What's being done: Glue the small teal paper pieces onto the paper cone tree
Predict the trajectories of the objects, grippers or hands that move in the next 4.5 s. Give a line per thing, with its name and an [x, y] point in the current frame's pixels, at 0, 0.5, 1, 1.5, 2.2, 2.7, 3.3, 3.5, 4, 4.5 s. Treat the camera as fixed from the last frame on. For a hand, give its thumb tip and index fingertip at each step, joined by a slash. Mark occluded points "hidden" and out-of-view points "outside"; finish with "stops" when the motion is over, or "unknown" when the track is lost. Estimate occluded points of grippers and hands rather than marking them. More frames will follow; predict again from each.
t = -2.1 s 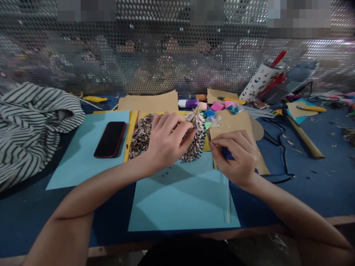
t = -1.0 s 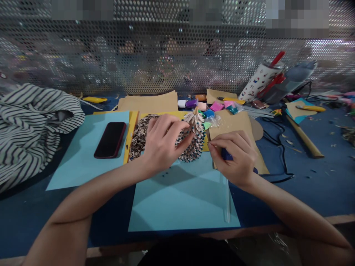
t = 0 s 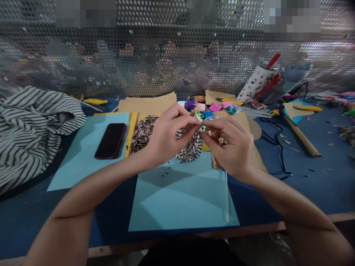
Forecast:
left hand: [197, 124]/[198, 124] [196, 129]/[198, 129] [191, 130]/[190, 130] [192, 127]/[191, 129] [193, 132]/[189, 129] [189, 133]/[192, 130] [187, 144]/[192, 137] [188, 165]/[194, 160] [174, 179]/[180, 177] [161, 159]/[166, 158]
right hand: [203, 131]/[200, 127] [201, 128]/[196, 131] [205, 128]/[202, 132] [209, 132]/[207, 135] [210, 132]/[208, 136] [216, 135]/[215, 138] [216, 141]/[216, 143] [216, 141]/[215, 144] [219, 135]/[224, 144] [217, 133]/[221, 141]

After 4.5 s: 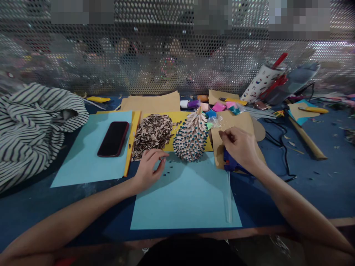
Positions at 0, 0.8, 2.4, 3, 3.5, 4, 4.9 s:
blue hot glue gun: [230, 163] [230, 163] [230, 163] [230, 163] [230, 163] [235, 160] [249, 147]
left hand: [163, 158]/[168, 157] [160, 153]/[165, 152] [168, 136]/[172, 132] [206, 108]/[202, 111] [205, 107]/[201, 112] [222, 183]/[220, 175] [229, 202]/[217, 174]

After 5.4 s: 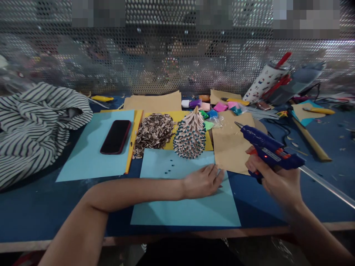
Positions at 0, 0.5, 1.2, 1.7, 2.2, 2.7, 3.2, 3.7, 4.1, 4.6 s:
blue hot glue gun: hidden hidden [238, 148] [237, 148] [237, 149] [238, 160] [241, 154] [238, 152] [242, 155] [239, 153]
left hand: [220, 184]/[222, 171] [225, 180]/[219, 180] [196, 107]/[199, 109] stops

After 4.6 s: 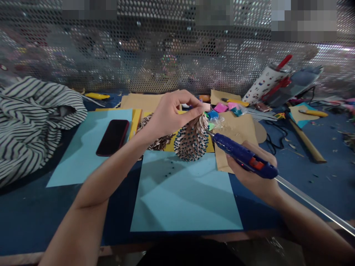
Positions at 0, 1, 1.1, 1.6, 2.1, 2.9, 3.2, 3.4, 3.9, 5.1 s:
blue hot glue gun: [244, 157] [255, 164] [253, 162] [247, 159] [244, 158] [251, 161] [264, 169] [244, 164] [228, 167] [228, 171]
left hand: [203, 108]/[205, 110] [207, 108]/[207, 112] [207, 107]/[207, 111] [204, 108]/[204, 112] [205, 109]/[205, 113] [204, 109]/[204, 114] [204, 107]/[204, 112] [202, 105]/[203, 109] [206, 107]/[207, 110] [169, 161]/[170, 164]
right hand: [229, 154]/[242, 164] [232, 156]/[245, 167] [230, 155]/[243, 165] [228, 154]/[241, 163] [226, 154]/[236, 161] [231, 155]/[241, 165] [241, 162]/[249, 161] [242, 168]/[244, 164] [234, 172]/[229, 163] [176, 168]/[173, 170]

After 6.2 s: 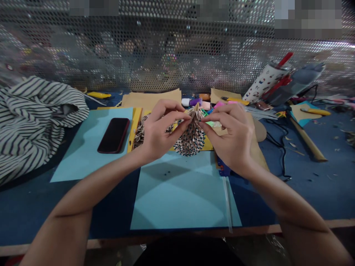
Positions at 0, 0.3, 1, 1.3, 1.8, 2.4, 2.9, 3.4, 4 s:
small teal paper piece: [165, 174] [165, 174] [165, 174] [165, 174] [176, 165] [192, 153] [203, 123] [200, 126] hidden
left hand: [188, 119]/[190, 120] [187, 119]/[190, 120] [188, 116]/[189, 119] [171, 136]/[175, 137] [168, 168]/[169, 168] [168, 171]/[167, 173] [167, 171]/[167, 174] [167, 170]/[167, 173] [175, 151]/[174, 154]
right hand: [202, 120]/[201, 121] [201, 118]/[201, 120] [212, 130]/[209, 131] [212, 161]/[205, 161] [188, 166]/[184, 167] [195, 153]/[192, 154] [206, 123]/[205, 126] [205, 124]/[203, 126] [206, 146]/[203, 146]

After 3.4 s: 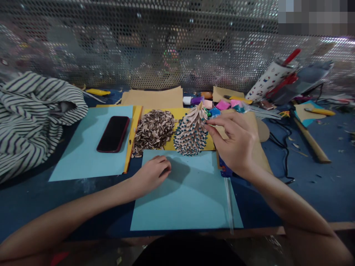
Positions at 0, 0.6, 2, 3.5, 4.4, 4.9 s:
blue hot glue gun: [225, 169] [225, 169] [225, 169] [225, 169] [229, 166] [232, 157]
left hand: [167, 170]/[168, 173] [177, 151]/[175, 154] [193, 115]/[194, 119] [206, 104]/[200, 107] [212, 186]/[214, 176] [216, 192]/[216, 179]
right hand: [208, 123]/[206, 126] [209, 147]/[206, 147] [179, 174]/[178, 176] [185, 190]/[180, 185] [236, 171]/[227, 160] [240, 164]/[232, 154]

